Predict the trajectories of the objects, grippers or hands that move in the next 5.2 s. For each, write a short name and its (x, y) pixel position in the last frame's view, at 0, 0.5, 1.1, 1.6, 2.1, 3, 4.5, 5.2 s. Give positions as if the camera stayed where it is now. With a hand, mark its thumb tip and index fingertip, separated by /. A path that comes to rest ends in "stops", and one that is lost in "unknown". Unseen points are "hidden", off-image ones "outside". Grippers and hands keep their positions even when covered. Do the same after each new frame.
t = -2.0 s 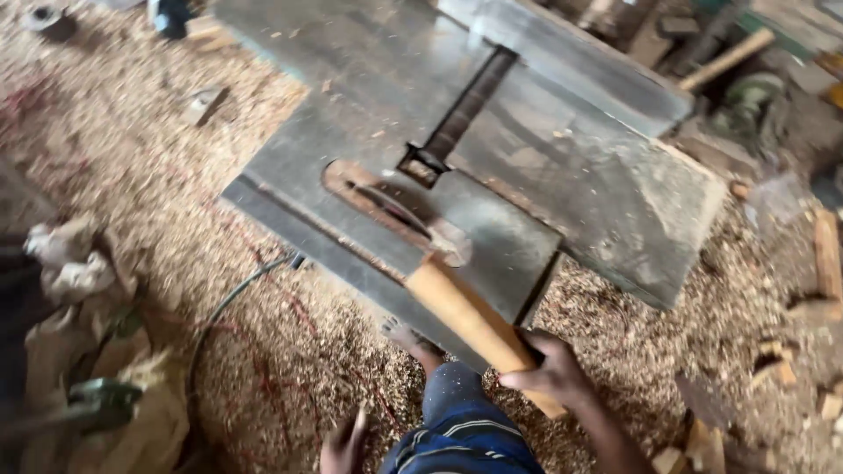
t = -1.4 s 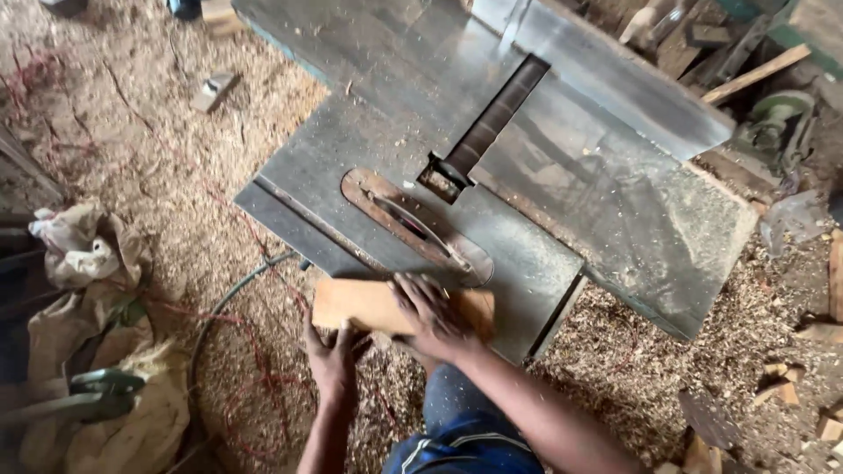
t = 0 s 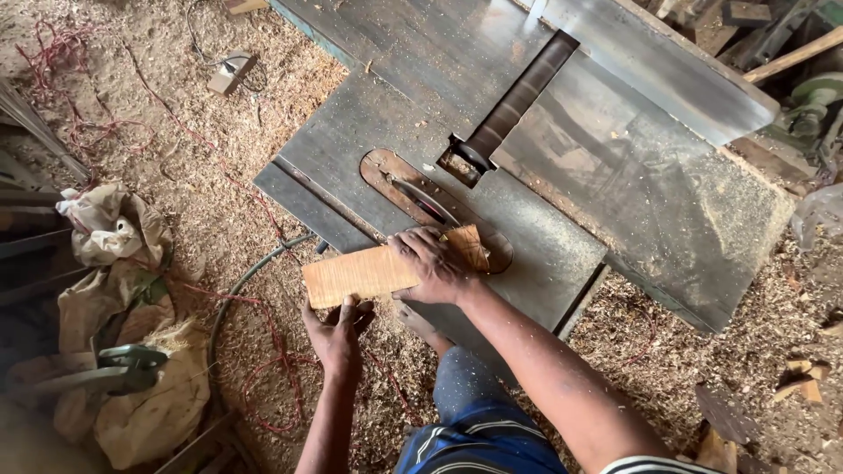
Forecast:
pale wooden plank: (393, 269) (388, 267) (387, 266) (397, 274) (439, 314) (422, 306) (449, 329) (456, 320)
left hand: (348, 301)/(315, 292) (348, 302)/(318, 297) (347, 302)/(313, 300) (357, 312)/(326, 305) (386, 349)/(345, 321) (374, 329)/(359, 332) (414, 376)/(404, 359) (431, 372)/(424, 359)
right hand: (397, 301)/(396, 236) (396, 298)/(388, 235) (395, 294)/(383, 236) (408, 307)/(398, 249) (532, 319)/(531, 276) (604, 306)/(617, 277) (434, 341)/(422, 299) (433, 307)/(447, 301)

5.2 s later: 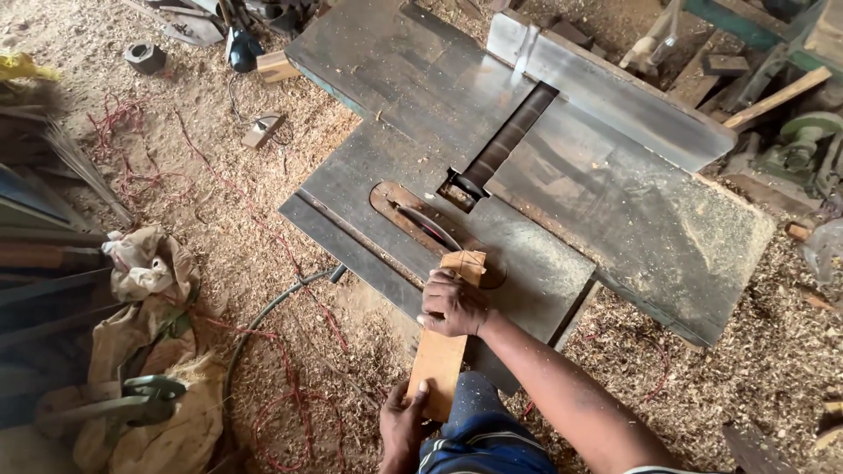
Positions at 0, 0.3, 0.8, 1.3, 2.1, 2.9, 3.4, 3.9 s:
pale wooden plank: (445, 336) (444, 333) (443, 330) (440, 329) (436, 322) (472, 373) (463, 365) (448, 326)
left hand: (422, 385)/(419, 377) (421, 381)/(413, 374) (417, 378)/(406, 370) (415, 375)/(403, 367) (412, 371)/(401, 364) (428, 415)/(421, 398) (427, 414)/(422, 401) (426, 381)/(425, 372)
right hand: (422, 320)/(435, 315) (419, 315)/(432, 312) (416, 306)/(424, 304) (411, 300)/(421, 298) (406, 296)/(417, 293) (534, 320)/(543, 302) (581, 345)/(587, 334) (540, 345)/(540, 310)

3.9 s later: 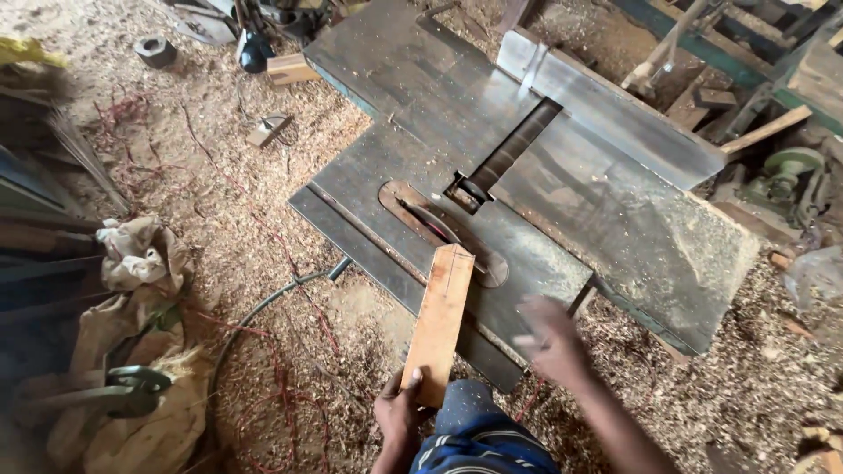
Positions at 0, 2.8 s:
pale wooden plank: (439, 325) outside
left hand: (416, 373)/(415, 366) outside
right hand: (529, 342)/(531, 307) (469, 354)/(468, 355)

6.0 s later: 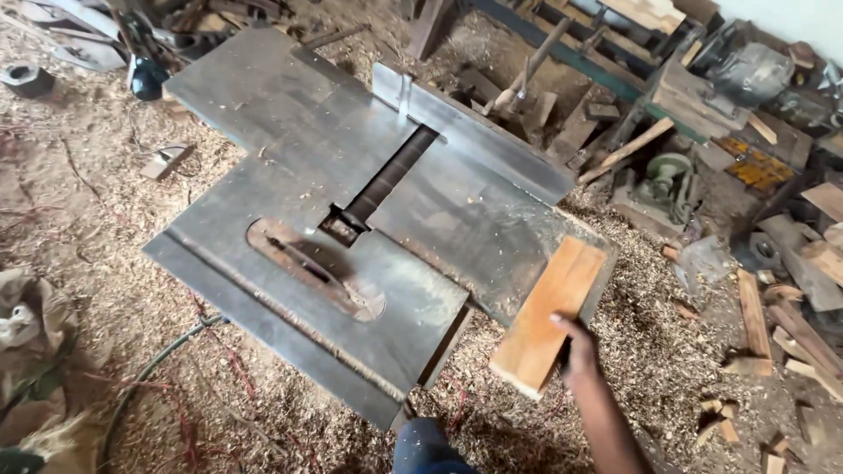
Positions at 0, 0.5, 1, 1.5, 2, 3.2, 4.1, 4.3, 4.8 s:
orange-brown wooden plank: (548, 313) (555, 283) (509, 356) (344, 385) (308, 379) (289, 339) (285, 337) (284, 336) (314, 361)
wooden plank with pencil cross mark: (545, 332) (544, 288) stops
right hand: (554, 322)/(556, 313) (538, 269)/(596, 255) (530, 342)/(524, 319) (339, 443)/(362, 406) (304, 410)/(295, 345) (283, 365)/(276, 303) (285, 362)/(269, 305) (285, 365)/(268, 305) (321, 387)/(307, 329)

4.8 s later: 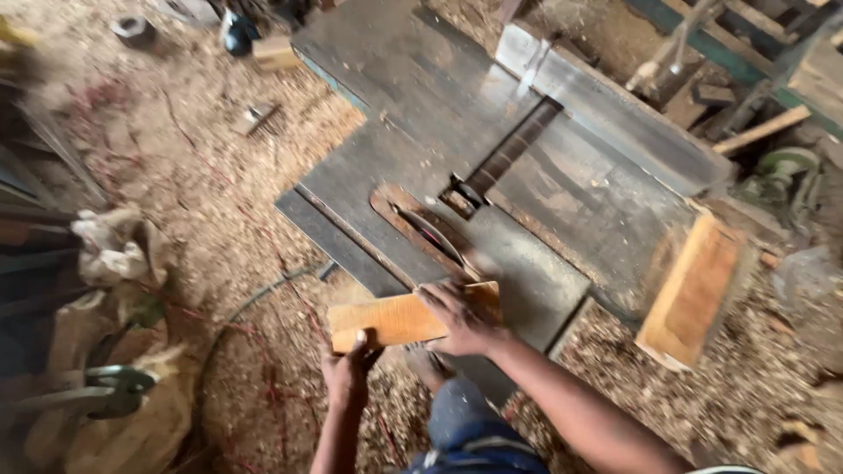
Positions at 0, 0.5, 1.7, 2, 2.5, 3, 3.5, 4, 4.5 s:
orange-brown wooden plank: (414, 317) (415, 323) (391, 291) (389, 289) (383, 285) (377, 283) (441, 350) (439, 341) (429, 332)
left hand: (359, 334)/(347, 327) (361, 343)/(345, 336) (341, 316)/(331, 322) (339, 312)/(329, 321) (333, 309)/(325, 319) (330, 312)/(322, 320) (420, 404)/(414, 398) (419, 391)/(416, 387) (408, 374)/(393, 375)
right hand: (430, 345)/(422, 288) (500, 314)/(502, 303) (391, 314)/(387, 264) (381, 320)/(384, 261) (378, 314)/(378, 256) (374, 320)/(369, 258) (424, 347)/(419, 316) (417, 324)/(430, 315) (407, 308)/(420, 303)

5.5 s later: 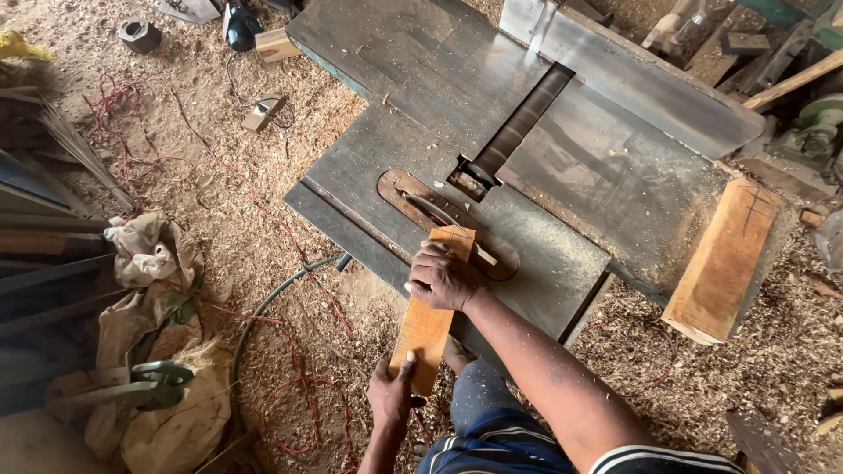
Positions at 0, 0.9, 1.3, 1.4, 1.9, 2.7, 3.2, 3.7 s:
orange-brown wooden plank: (431, 312) (448, 354) (444, 356) (444, 356) (449, 343) (446, 324) (441, 315) (433, 308)
left hand: (412, 355)/(402, 361) (422, 390)/(413, 391) (418, 401)/(401, 396) (417, 400)/(404, 396) (430, 394)/(417, 392) (429, 366)/(420, 367) (423, 359)/(416, 365) (415, 349)/(407, 356)
right hand: (408, 285)/(417, 281) (475, 291)/(474, 287) (480, 236)/(467, 220) (479, 241)/(473, 228) (692, 384)/(706, 354) (424, 307)/(428, 305) (419, 297)/(426, 295) (412, 289)/(418, 290)

